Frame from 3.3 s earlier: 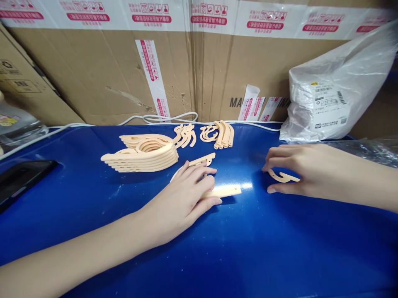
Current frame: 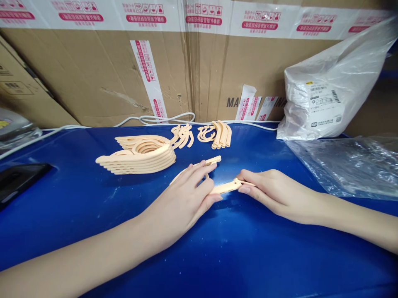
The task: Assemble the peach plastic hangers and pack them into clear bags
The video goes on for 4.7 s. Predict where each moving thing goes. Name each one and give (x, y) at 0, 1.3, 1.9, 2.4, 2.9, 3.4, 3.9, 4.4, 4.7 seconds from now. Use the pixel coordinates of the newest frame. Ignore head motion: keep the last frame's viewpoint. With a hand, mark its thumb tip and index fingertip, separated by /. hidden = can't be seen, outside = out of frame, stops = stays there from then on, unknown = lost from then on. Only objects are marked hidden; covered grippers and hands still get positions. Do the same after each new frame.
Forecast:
peach folding hanger: (205, 177) (208, 180) (208, 180) (208, 182) (207, 187) (207, 191) (206, 192) (205, 191) (206, 188)
small peach hanger clip: (245, 183) hidden hidden hidden (227, 183) (232, 193) (227, 199) (230, 208) (226, 208)
left hand: (220, 195)/(212, 194) (222, 199)/(214, 200) (221, 199)/(215, 195) (224, 203)/(207, 205) (201, 177)/(209, 176) (203, 176)/(205, 163) (203, 177)/(206, 162) (201, 180)/(206, 173) (207, 178)/(211, 175)
right hand: (237, 188)/(250, 197) (242, 192)/(250, 191) (239, 206)/(251, 192) (244, 200)/(251, 200) (251, 207)/(238, 207) (251, 236)/(244, 210) (248, 231)/(247, 220) (248, 227)/(233, 221) (245, 212)/(223, 209)

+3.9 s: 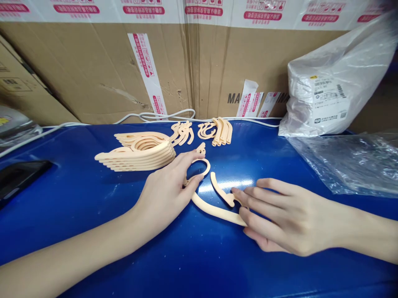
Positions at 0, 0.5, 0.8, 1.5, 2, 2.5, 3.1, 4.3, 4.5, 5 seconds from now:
peach folding hanger: (205, 189) (204, 188) (205, 184) (229, 215) (233, 215) (229, 177) (227, 172) (222, 181) stops
small peach hanger clip: (226, 196) (230, 205) (225, 206) (216, 207) (209, 208) (214, 187) (210, 181) (204, 191) stops
left hand: (202, 174)/(205, 158) (200, 177)/(205, 169) (206, 175)/(210, 172) (204, 193)/(227, 179) (206, 221)/(232, 181) (220, 199)/(223, 159) (215, 195)/(216, 153) (217, 202)/(220, 161) stops
right hand: (247, 229)/(247, 217) (247, 225)/(232, 218) (244, 209)/(223, 206) (243, 190)/(236, 190) (246, 199)/(227, 197) (243, 173)/(251, 184) (247, 164)/(246, 177) (243, 181)/(249, 190) (244, 184)/(251, 190) (243, 186)/(253, 191)

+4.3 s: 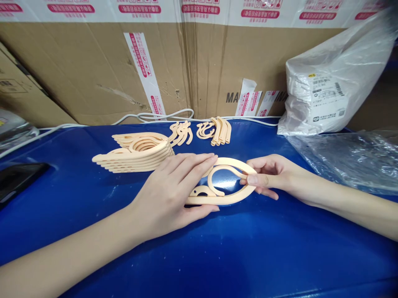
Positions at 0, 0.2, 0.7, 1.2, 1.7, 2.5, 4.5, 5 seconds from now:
peach folding hanger: (221, 181) (221, 182) (222, 182) (155, 138) (136, 137) (140, 140) hidden (137, 141)
left hand: (216, 202)/(219, 161) (215, 201)/(221, 162) (216, 202)/(220, 162) (141, 155)/(147, 103) (133, 144)/(135, 119) (137, 146)/(139, 123) unknown
right hand: (241, 181)/(248, 189) (242, 184)/(250, 190) (242, 186)/(252, 191) (241, 181)/(228, 172) (242, 189)/(224, 169) (242, 188)/(225, 169) unknown

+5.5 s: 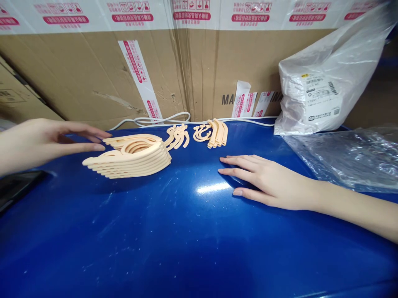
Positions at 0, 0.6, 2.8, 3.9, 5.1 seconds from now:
left hand: (105, 143)/(101, 136) (111, 142)/(106, 140) (193, 174)/(209, 135) unknown
right hand: (234, 192)/(218, 173) (234, 193)/(218, 173) (236, 190)/(220, 170) (232, 189)/(219, 165) (214, 119)/(226, 115)

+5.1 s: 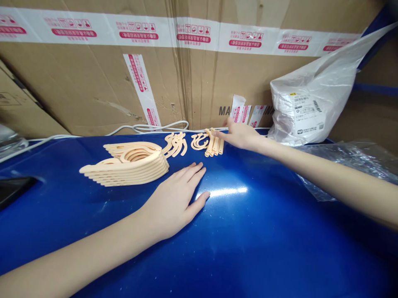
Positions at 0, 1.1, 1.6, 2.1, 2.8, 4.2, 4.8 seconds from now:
pair of curved peach hanger arms: (219, 142) (213, 182) (217, 192) (223, 200) (220, 197) stops
peach hanger hook: (195, 143) (195, 143) (195, 143) (195, 143) (194, 141) (194, 171) (193, 174)
left hand: (208, 193)/(206, 170) (209, 186)/(203, 180) (209, 197)/(202, 197) (210, 203)/(201, 201) (205, 205)/(192, 203) (196, 199)/(181, 201) (195, 201)/(184, 200)
right hand: (213, 132)/(224, 128) (218, 186)/(210, 182) (220, 199)/(221, 188) (232, 167)/(228, 164) (196, 143)/(200, 143) (201, 182)/(199, 183) (200, 184)/(199, 184)

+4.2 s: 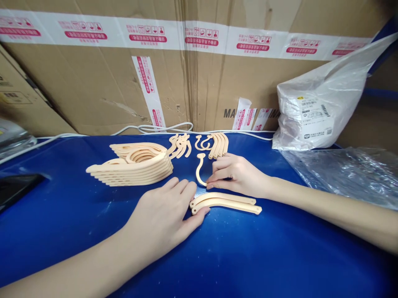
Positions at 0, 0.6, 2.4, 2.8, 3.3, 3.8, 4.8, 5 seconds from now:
pair of small peach hanger clips: (185, 147) (185, 147) (185, 147) (185, 147) (189, 146) (194, 139) (248, 164) (248, 163)
right hand: (209, 186)/(206, 187) (208, 188)/(205, 187) (244, 182)/(236, 181) (245, 183)/(236, 182) (245, 182)/(236, 181) (246, 181)/(236, 181) (256, 158)/(257, 161) (255, 158)/(257, 161)

